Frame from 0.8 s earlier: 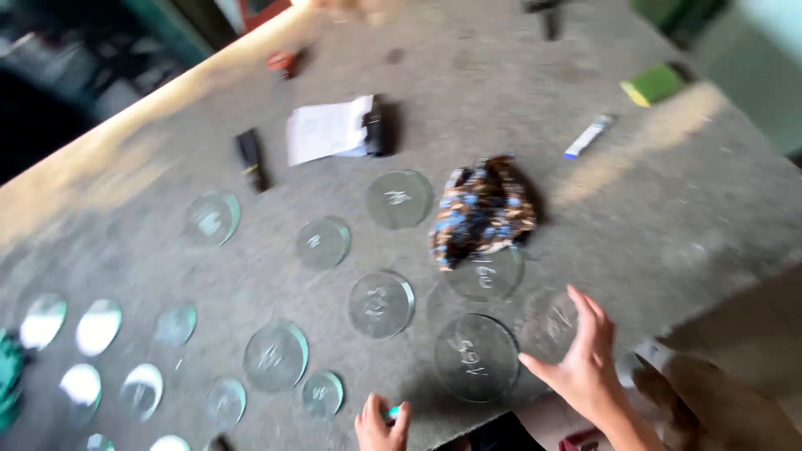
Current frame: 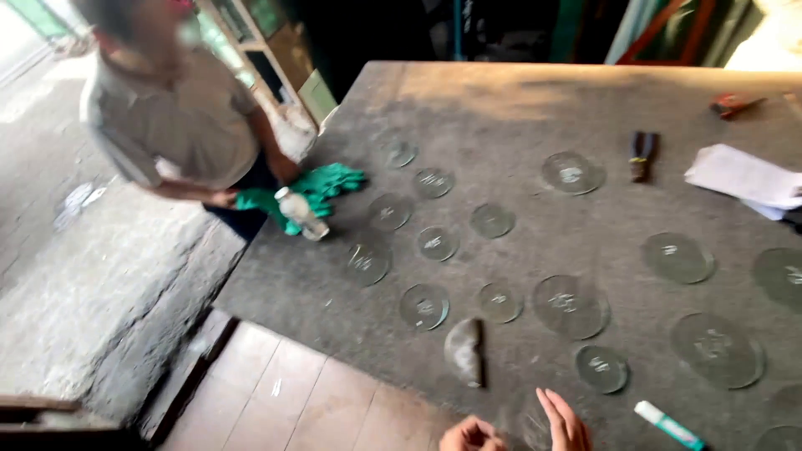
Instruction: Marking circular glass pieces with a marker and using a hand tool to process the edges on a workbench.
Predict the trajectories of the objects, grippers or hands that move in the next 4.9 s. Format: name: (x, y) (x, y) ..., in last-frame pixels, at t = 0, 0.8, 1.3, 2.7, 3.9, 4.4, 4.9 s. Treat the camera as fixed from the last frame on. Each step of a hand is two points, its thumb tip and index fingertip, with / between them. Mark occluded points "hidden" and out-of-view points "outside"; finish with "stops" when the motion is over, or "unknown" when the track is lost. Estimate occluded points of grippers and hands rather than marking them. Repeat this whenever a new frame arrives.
round glass disc with white marking: (520, 421) (320, 321) (318, 316) (318, 316) (319, 315) (297, 335) (291, 340)
grey half-round grinding stone: (466, 351) (468, 350) (446, 399) (320, 447) outside (269, 398) (274, 363)
plastic bottle with white cap: (302, 214) (302, 214) (298, 215) (267, 384) (275, 245) stops
right hand: (537, 441)/(543, 393) (445, 359)/(484, 340) (464, 389)/(463, 399) (344, 447)/(334, 430) outside (264, 399)/(295, 401) (264, 359)/(292, 368)

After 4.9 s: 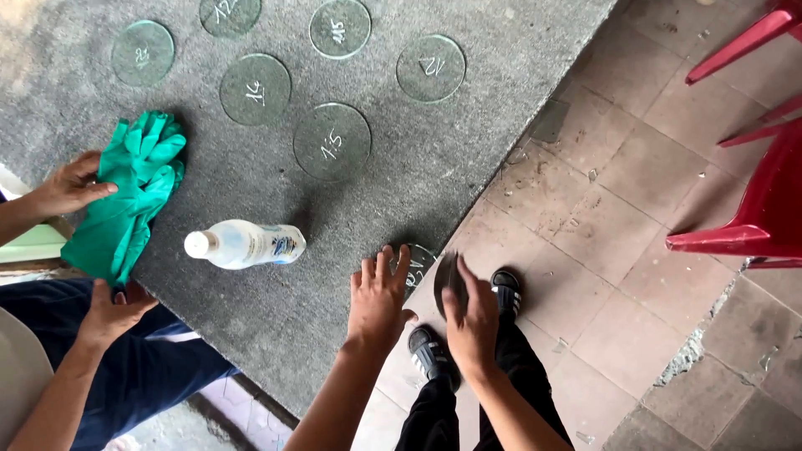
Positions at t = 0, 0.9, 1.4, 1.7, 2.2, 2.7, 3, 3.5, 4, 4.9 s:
round glass disc with white marking: (409, 273) (407, 267) (404, 263) (407, 263) (406, 266) (402, 272) (403, 268) (390, 287) stops
grey half-round grinding stone: (449, 287) (446, 266) (446, 284) (445, 286) (441, 310) (481, 335) (473, 321) (460, 329) (422, 310) (434, 292)
left hand: (411, 315)/(403, 244) (411, 322)/(400, 249) (409, 318)/(401, 245) (411, 318)/(403, 245) (409, 319)/(403, 247) (385, 318)/(402, 246) (417, 319)/(400, 250) (403, 335)/(391, 266) (401, 338)/(393, 271) (391, 341)/(398, 272)
right hand: (443, 298)/(458, 263) (445, 272)/(455, 253) (453, 283)/(455, 264) (467, 278)/(441, 279) (457, 277)/(438, 279) (493, 304)/(482, 325) (489, 300)/(473, 293) (469, 317)/(464, 302) (417, 315)/(431, 288) (426, 308)/(441, 284)

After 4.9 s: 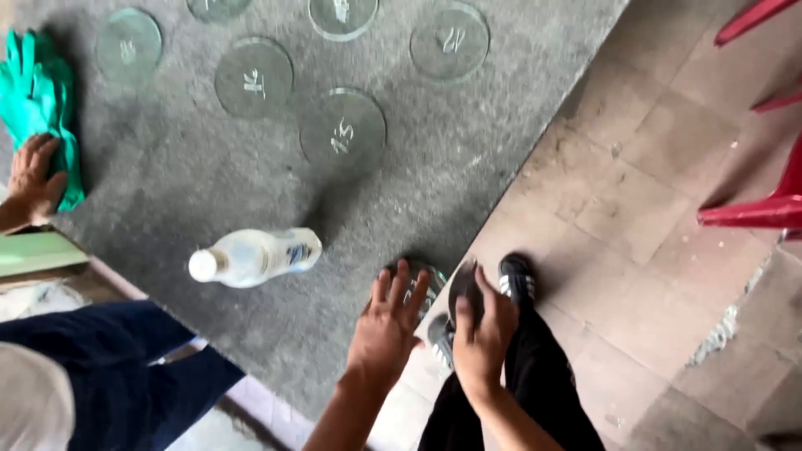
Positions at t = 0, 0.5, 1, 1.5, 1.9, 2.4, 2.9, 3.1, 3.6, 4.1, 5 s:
grey half-round grinding stone: (464, 296) (450, 326) (448, 343) (448, 342) (459, 313) (460, 330) (467, 364) (463, 348) (457, 285) (485, 347) (453, 344)
right hand: (456, 314)/(470, 287) (445, 333)/(459, 306) (457, 335)/(464, 309) (462, 317)/(463, 296) (482, 302)/(462, 283) (486, 309)/(453, 301) (482, 350)/(467, 329) (466, 358)/(473, 326) (455, 305)/(463, 276) (488, 353)/(489, 322) (447, 341)/(452, 307)

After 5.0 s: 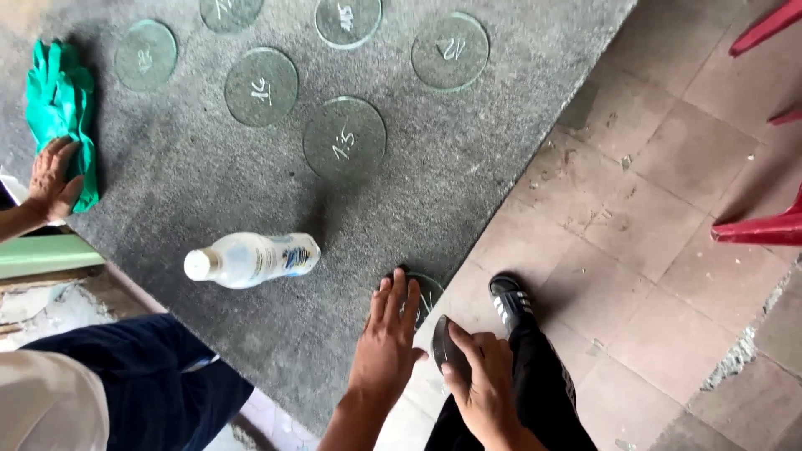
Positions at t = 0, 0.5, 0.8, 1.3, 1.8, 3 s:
grey half-round grinding stone: (449, 352) (448, 336) (448, 342) (455, 304) (448, 334) (452, 356)
left hand: (422, 350)/(413, 280) (415, 345)/(417, 277) (412, 350)/(420, 280) (412, 344)/(421, 276) (412, 346)/(421, 279) (423, 345)/(429, 285)
right hand: (443, 349)/(449, 315) (452, 332)/(457, 299) (457, 332)/(463, 304) (459, 310)/(464, 283) (442, 341)/(456, 309) (454, 367)/(462, 330)

